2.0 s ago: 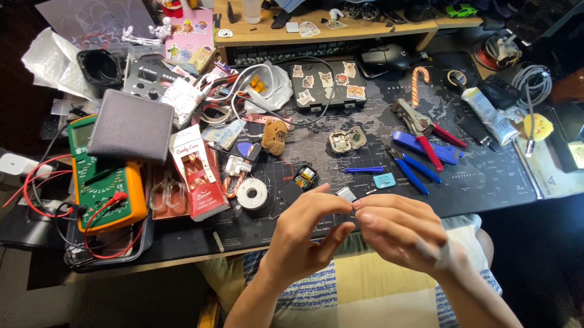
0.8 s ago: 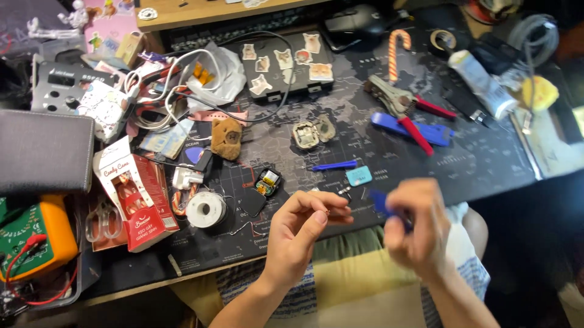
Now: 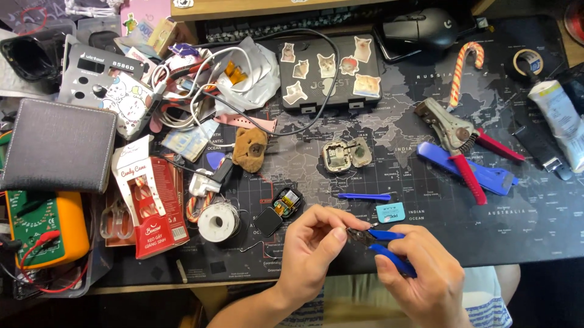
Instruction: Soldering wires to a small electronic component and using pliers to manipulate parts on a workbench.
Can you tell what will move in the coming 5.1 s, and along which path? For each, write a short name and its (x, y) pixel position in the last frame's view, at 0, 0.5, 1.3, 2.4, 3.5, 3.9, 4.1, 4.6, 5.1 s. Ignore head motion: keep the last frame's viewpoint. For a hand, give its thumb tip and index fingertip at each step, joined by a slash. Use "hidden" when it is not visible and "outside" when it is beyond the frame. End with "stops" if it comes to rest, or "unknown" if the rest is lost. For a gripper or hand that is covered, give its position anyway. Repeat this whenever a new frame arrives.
blue-handled cutting pliers: (383, 245) (382, 249) (373, 253) (380, 256) (403, 217) (404, 214) (408, 216) (411, 222) (416, 226)
short thin wire piece: (350, 232) (349, 234) (343, 232) (348, 237) hidden hidden hidden hidden (426, 190)
left hand: (344, 230)/(341, 235) (343, 231)/(341, 236) (339, 230)/(337, 235) (344, 234)/(344, 239) (403, 181)/(390, 182) (409, 180)/(394, 179) (406, 178)/(397, 181) (409, 173)/(401, 177) (419, 197)/(415, 188)
right hand: (380, 258)/(390, 256) (379, 258)/(386, 259) (379, 259)/(379, 266) (384, 258)/(390, 272) (404, 206)/(380, 217) (408, 201)/(385, 210) (411, 204)/(386, 214) (417, 211)/(388, 222) (428, 217)/(388, 225)

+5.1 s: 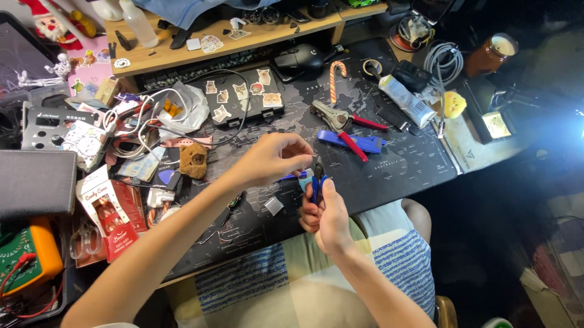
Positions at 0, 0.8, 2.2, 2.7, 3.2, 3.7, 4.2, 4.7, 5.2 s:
blue-handled cutting pliers: (318, 183) (329, 209) (314, 216) (323, 219) (324, 219) (308, 207) (305, 209) (334, 171) (323, 158)
short thin wire piece: (315, 156) hidden hidden hidden hidden hidden hidden hidden (303, 178)
left hand: (310, 161)/(310, 157) (311, 196)/(305, 203) (287, 208)/(290, 201) (278, 200)/(288, 196) (285, 193)/(283, 193) (286, 193)/(285, 195) (287, 194)/(285, 192) (284, 184)/(287, 181) (296, 181)/(296, 178)
right hand: (330, 178)/(307, 193) (336, 214)/(318, 213) (315, 221)/(318, 235) (314, 222)/(314, 223) (315, 224)/(331, 233) (316, 210)/(316, 232) (311, 212)/(302, 226) (320, 170)/(330, 160) (317, 181)/(317, 173)

